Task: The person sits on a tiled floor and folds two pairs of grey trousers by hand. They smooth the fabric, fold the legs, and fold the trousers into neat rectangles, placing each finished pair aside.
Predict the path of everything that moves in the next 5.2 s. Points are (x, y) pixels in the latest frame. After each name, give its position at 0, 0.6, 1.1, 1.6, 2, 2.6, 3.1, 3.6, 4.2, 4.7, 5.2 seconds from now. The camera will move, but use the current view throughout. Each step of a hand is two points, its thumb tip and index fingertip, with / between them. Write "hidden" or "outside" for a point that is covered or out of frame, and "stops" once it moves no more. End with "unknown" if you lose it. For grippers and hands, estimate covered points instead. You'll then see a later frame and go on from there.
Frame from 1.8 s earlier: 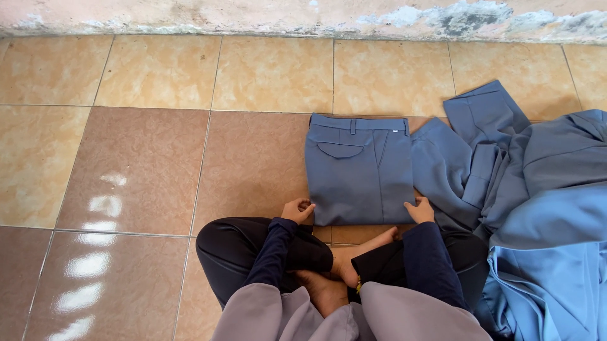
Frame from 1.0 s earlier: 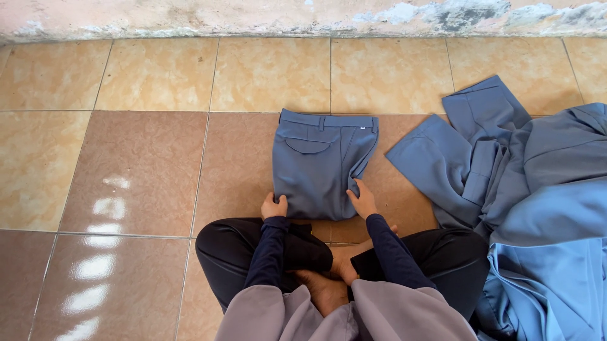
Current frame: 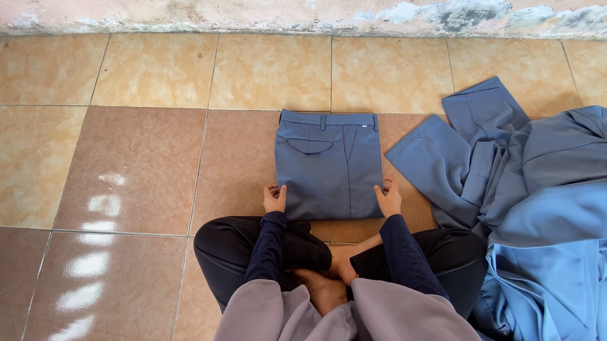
folded grey-blue trousers: (328, 167) (327, 165) (328, 166) (328, 167) (334, 175) (334, 176) (328, 174) (236, 188) (248, 210) (294, 213) (322, 220)
left hand: (285, 186)/(276, 187) (287, 183)/(287, 191) (290, 185)/(287, 189) (285, 186)/(273, 186) (301, 192)/(293, 189) (301, 179)/(288, 179) (295, 175)/(288, 176) (207, 216)/(208, 216) (211, 271)/(212, 262) (273, 259)/(273, 257) (299, 282)/(285, 286)
right hand: (375, 185)/(385, 181) (374, 187)/(378, 186) (373, 188)/(379, 187) (365, 191)/(379, 191) (364, 201)/(371, 193) (364, 178)/(377, 182) (358, 171)/(370, 170) (268, 175)/(292, 160) (294, 177)/(307, 146) (354, 173)/(348, 155) (408, 189)/(397, 164)

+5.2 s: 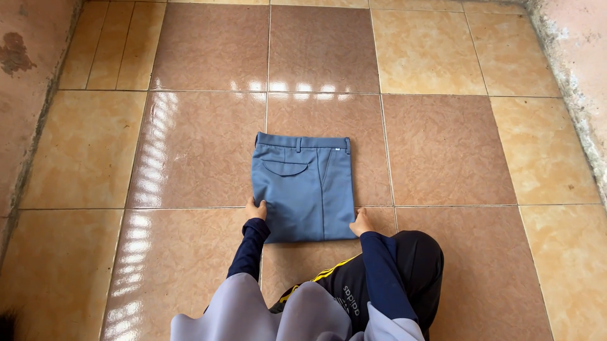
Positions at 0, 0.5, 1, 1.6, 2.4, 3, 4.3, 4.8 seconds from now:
grey-blue trousers with red label: (368, 309) (368, 309) (368, 309) (368, 309) (368, 309) (368, 309) (368, 309) (321, 320)
left hand: (265, 197)/(258, 193) (289, 216)/(274, 195) (298, 221)/(283, 201) (309, 219)/(291, 199) (456, 237)/(455, 204) (374, 267)/(387, 248) (324, 298)/(340, 294) (327, 296)/(337, 289)
right hand: (348, 223)/(358, 210) (341, 223)/(350, 203) (338, 230)/(338, 212) (337, 229)/(342, 210) (466, 247)/(490, 233) (377, 281)/(398, 285) (330, 300)/(339, 317) (325, 301)/(332, 318)

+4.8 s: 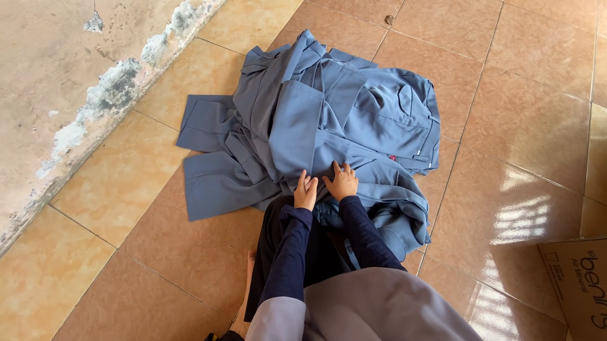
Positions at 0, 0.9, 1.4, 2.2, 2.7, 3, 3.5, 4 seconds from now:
grey-blue trousers with red label: (346, 170) (329, 171) (317, 176) (333, 171) (302, 173) (225, 194) outside outside
left hand: (316, 178)/(302, 170) (329, 190)/(313, 170) (287, 184)/(286, 177) (339, 206)/(324, 184) (317, 213)/(302, 189) (248, 206)/(222, 204) (148, 310)/(132, 337) (180, 311)/(174, 320)
right hand: (323, 177)/(335, 162) (320, 178)/(323, 175) (339, 207)/(353, 162) (354, 173)/(359, 154) (339, 202)/(344, 175) (257, 201)/(257, 169) (154, 293)/(136, 253) (192, 305)/(193, 267)

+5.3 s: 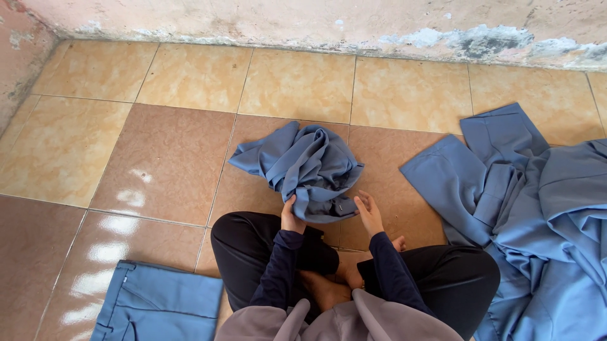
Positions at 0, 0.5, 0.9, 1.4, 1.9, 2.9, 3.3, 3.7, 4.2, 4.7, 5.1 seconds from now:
grey-blue trousers with red label: (305, 169) (305, 169) (310, 173) (311, 178) (301, 174) (311, 176) (373, 182) (348, 183) (342, 181) (323, 176) (311, 176)
left hand: (296, 192)/(298, 190) (305, 189)/(297, 197) (299, 192)/(299, 195) (270, 201)/(257, 194) (349, 217)/(324, 180) (278, 181)/(268, 171) (328, 179)/(323, 170) (356, 195)/(350, 195) (332, 198)/(332, 178) (317, 189)/(338, 180) (294, 183)/(318, 182)
right hand: (355, 195)/(358, 191) (329, 203)/(332, 191) (357, 190)/(374, 189) (370, 212)/(384, 201) (342, 191)/(342, 187) (378, 182)/(380, 184) (439, 172)/(451, 170) (347, 202)/(359, 193) (359, 203)/(359, 179) (353, 196)/(355, 189) (356, 201)/(365, 198)

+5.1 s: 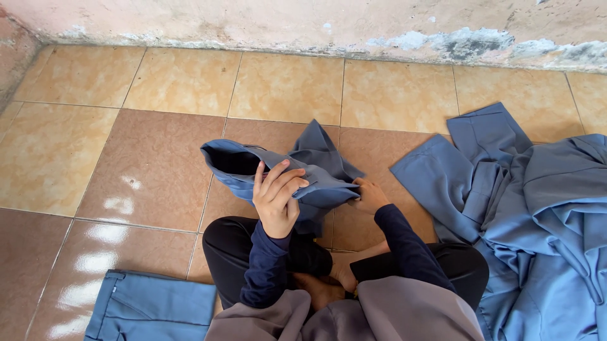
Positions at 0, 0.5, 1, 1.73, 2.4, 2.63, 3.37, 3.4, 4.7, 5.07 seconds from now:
grey-blue trousers with red label: (302, 175) (368, 155) (366, 168) (351, 175) (349, 174) (340, 171) (309, 171) (309, 171) (309, 145) (306, 171)
left hand: (284, 181)/(308, 179) (269, 170)/(278, 172) (240, 175)/(240, 165) (335, 207)/(334, 197) (291, 175)/(296, 173) (280, 165)/(284, 164) (214, 148)/(211, 151) (212, 146)/(205, 154) (219, 163)/(201, 153) (240, 201)/(231, 186)
right hand: (347, 200)/(356, 196) (452, 126)/(467, 120) (375, 208)/(374, 204) (356, 197)/(358, 192) (349, 206)/(355, 199) (377, 198)/(381, 190) (422, 174)/(436, 170) (425, 174)/(441, 166) (434, 184)/(430, 174) (391, 212)/(388, 206)

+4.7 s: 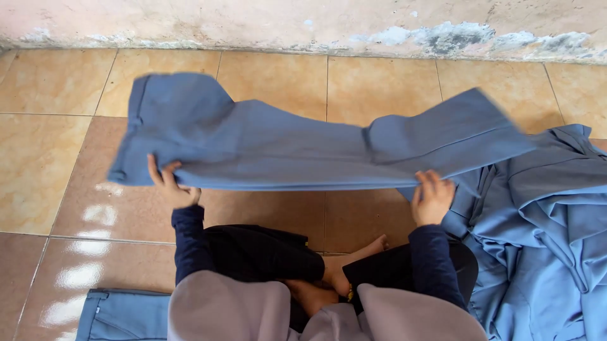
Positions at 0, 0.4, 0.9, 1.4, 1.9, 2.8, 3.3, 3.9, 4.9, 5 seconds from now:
grey-blue trousers with red label: (294, 150) (293, 173) (293, 171) (243, 173) stops
left hand: (201, 172)/(180, 163) (226, 207)/(216, 192) (290, 207)/(281, 185) (230, 205)/(215, 188) (262, 206)/(244, 185) (262, 209)/(248, 186) (264, 211)/(250, 188) (266, 211)/(252, 189) (271, 210)/(263, 200) (272, 213)/(265, 202)
right hand: (421, 184)/(417, 174) (380, 211)/(377, 205) (386, 215)/(388, 193) (379, 215)/(377, 202) (360, 205)/(365, 189) (364, 211)/(365, 200) (362, 198)/(374, 190) (397, 197)/(394, 192) (395, 205)/(407, 208) (394, 204)/(404, 208)

